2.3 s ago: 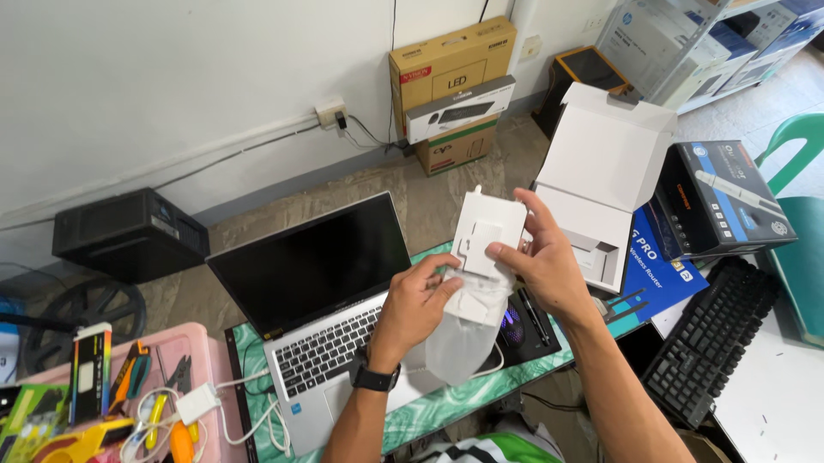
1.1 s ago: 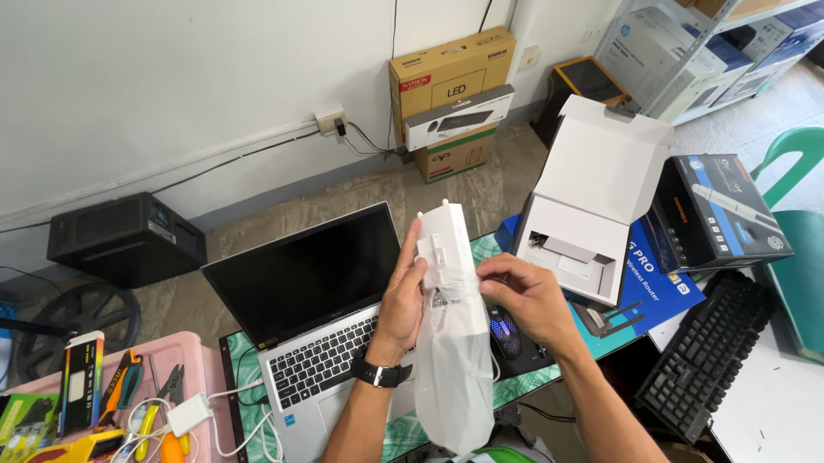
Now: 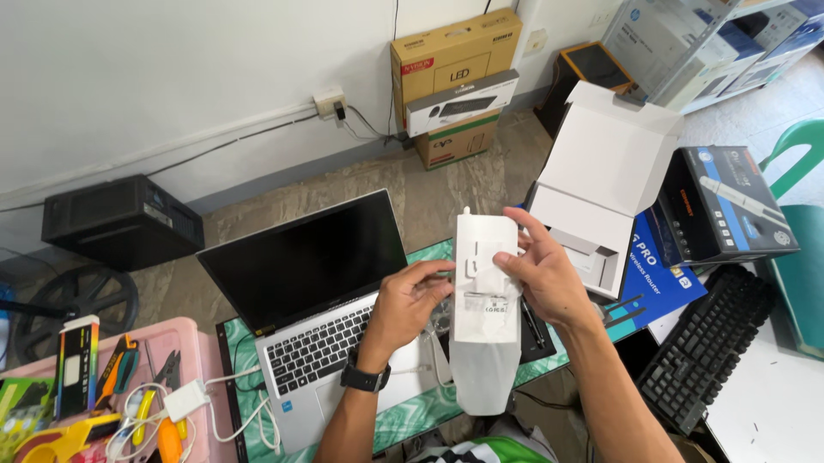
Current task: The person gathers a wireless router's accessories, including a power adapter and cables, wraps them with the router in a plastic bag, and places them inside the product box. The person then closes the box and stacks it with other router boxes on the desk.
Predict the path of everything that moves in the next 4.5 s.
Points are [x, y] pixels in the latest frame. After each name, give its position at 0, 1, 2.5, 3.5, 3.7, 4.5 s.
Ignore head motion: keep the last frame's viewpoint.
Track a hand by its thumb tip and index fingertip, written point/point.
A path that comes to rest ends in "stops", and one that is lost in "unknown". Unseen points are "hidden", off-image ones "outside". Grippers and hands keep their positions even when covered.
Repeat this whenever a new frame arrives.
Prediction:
white wireless router: [487, 279] [482, 307] [483, 287] [485, 290] [489, 293] [483, 312]
translucent plastic bag: [484, 345] [483, 363] [483, 290] [491, 291] [496, 293] [484, 315]
left hand: [450, 287]/[453, 268] [455, 296]/[452, 295] [455, 250]/[453, 251] [488, 302]/[480, 269] [493, 306]/[488, 270] [490, 298]/[475, 258]
right hand: [500, 258]/[503, 212] [498, 279]/[486, 242] [526, 242]/[520, 239] [558, 235]/[564, 236] [520, 278]/[513, 252] [502, 265]/[505, 258]

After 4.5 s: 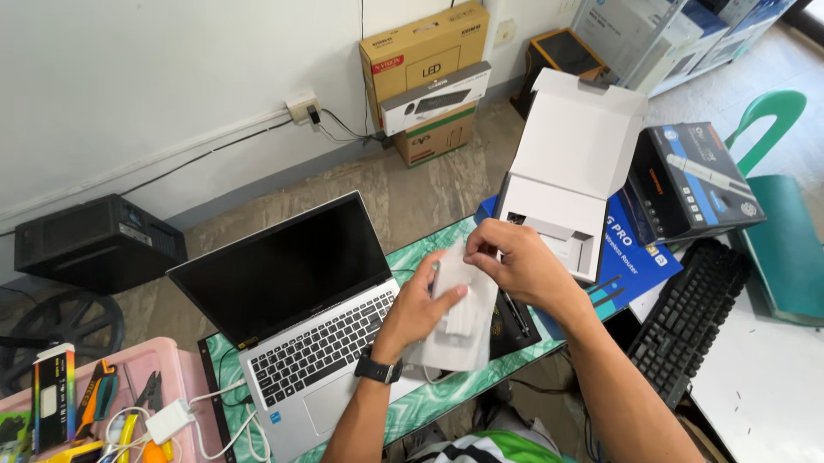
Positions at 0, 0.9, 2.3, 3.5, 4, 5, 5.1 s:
white wireless router: [458, 306] [549, 210] [562, 208] [536, 258] stops
translucent plastic bag: [458, 309] [553, 215] [562, 208] [536, 258] stops
black Comfast router box with white interior and tape labels: [563, 190] [563, 190] [563, 190] [563, 190] [563, 190] [555, 228] [554, 229]
left hand: [464, 291]/[447, 252] [549, 221]/[567, 212] [534, 189]/[531, 178] [528, 245]/[530, 229] [523, 152]/[515, 150] [502, 208]/[508, 188] [502, 210]/[508, 194]
right hand: [471, 258]/[473, 251] [606, 180]/[586, 194] [597, 237]/[610, 189] [572, 266]/[574, 246] [641, 189]/[629, 190] [641, 198]/[618, 202] [629, 208]/[616, 205]

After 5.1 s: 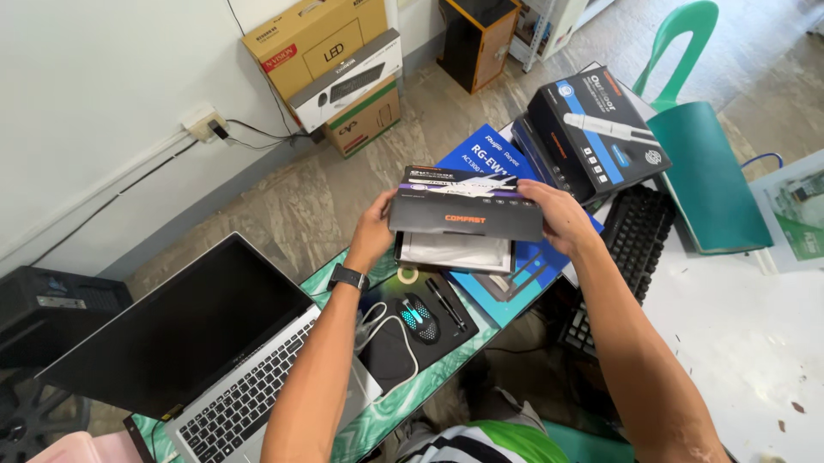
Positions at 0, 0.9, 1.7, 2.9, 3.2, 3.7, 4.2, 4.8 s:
black Comfast router box with white interior and tape labels: [461, 219] [458, 231] [468, 213] [472, 187] [471, 187] [485, 189] [475, 186] [474, 183]
left hand: [400, 213]/[404, 193] [410, 241]/[387, 254] [394, 247]/[388, 211] [404, 172]/[399, 143] [409, 169]/[410, 152] [447, 167]/[463, 155] [447, 176]/[460, 161] [450, 185]/[458, 170]
right hand: [524, 186]/[514, 183] [504, 236]/[512, 252] [545, 253]/[541, 224] [551, 184]/[551, 163] [544, 187]/[547, 168] [530, 187]/[542, 158] [493, 179]/[497, 164] [490, 190]/[490, 180]

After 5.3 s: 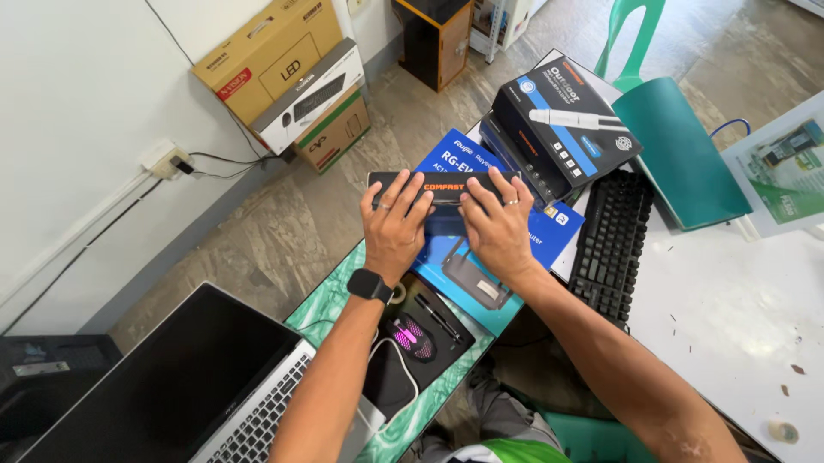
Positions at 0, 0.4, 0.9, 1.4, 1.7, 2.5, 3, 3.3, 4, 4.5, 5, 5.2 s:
black Comfast router box with white interior and tape labels: [444, 202] [445, 201] [442, 203] [455, 274] [595, 286] [698, 336] [722, 338] stops
black wired keyboard: [609, 251] [609, 251] [609, 251] [609, 251] [609, 251] [609, 251] [608, 263] [605, 299] [594, 380] outside [601, 454] [571, 442]
left hand: [424, 207]/[431, 194] [422, 208]/[434, 197] [385, 197]/[364, 169] [409, 268]/[402, 247] [549, 293]/[550, 258] [642, 304]/[624, 273] [617, 330]/[563, 272] [597, 369]/[543, 296] [492, 408]/[568, 340] [481, 454]/[589, 424] [465, 445]/[556, 377] [562, 457]/[554, 373]
right hand: [464, 209]/[462, 196] [466, 214]/[457, 199] [496, 207]/[522, 176] [510, 286]/[510, 268] [655, 339]/[666, 314] [739, 382]/[766, 372] [739, 378]/[750, 365] [626, 382]/[634, 356] [684, 394]/[695, 385] [757, 409]/[762, 408] [720, 396]/[724, 386] [695, 399]/[700, 394]

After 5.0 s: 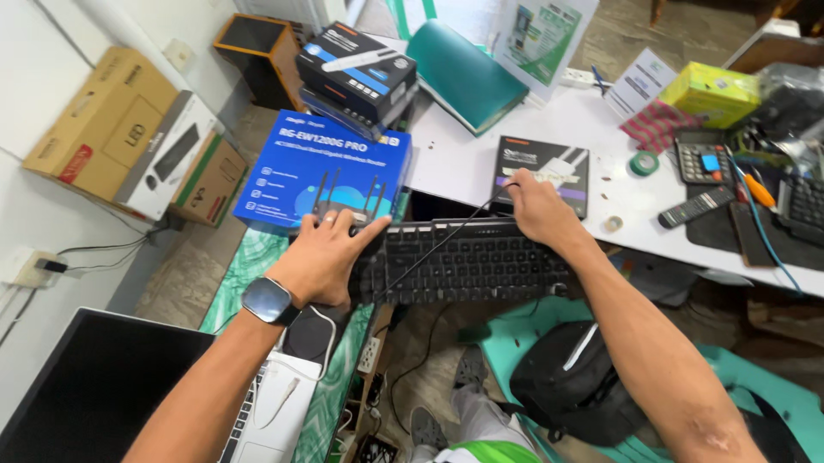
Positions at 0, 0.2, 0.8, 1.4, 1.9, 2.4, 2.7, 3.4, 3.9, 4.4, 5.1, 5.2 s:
black wired keyboard: [444, 260] [430, 270] [371, 232] [357, 244] [489, 279] outside outside outside outside outside outside outside
left hand: [346, 305]/[384, 217] [421, 277]/[398, 228] [411, 241]/[375, 217] [421, 220]/[378, 206] [462, 236]/[437, 233] [553, 400]/[525, 343] outside outside outside outside outside outside
right hand: [513, 189]/[516, 183] [500, 200]/[505, 197] [517, 222]/[518, 223] [481, 256]/[486, 247] [493, 314]/[498, 330] [638, 412]/[643, 407] outside outside outside outside outside outside

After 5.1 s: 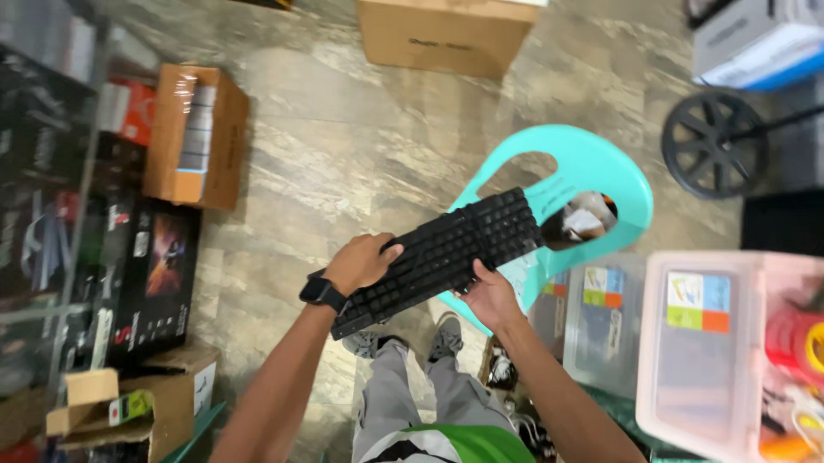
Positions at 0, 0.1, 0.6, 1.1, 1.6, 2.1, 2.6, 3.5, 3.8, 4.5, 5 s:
black wired keyboard: [427, 262] [426, 261] [283, 262] [159, 247] [163, 185] [155, 132] [159, 142] [143, 148] [143, 148] hidden hidden
left hand: [399, 247]/[391, 243] [392, 246]/[386, 243] [237, 273]/[239, 266] [116, 313]/[67, 312] [156, 253]/[155, 267] [144, 186]/[146, 190] [152, 184]/[151, 194] [155, 247]/[153, 250] [150, 377]/[148, 375] outside outside
right hand: [477, 258]/[463, 251] [474, 255]/[458, 247] [329, 243]/[326, 234] [210, 221]/[208, 217] [180, 167]/[179, 162] [172, 125]/[173, 122] [182, 142]/[183, 145] [152, 219]/[153, 223] [111, 355]/[113, 356] outside outside

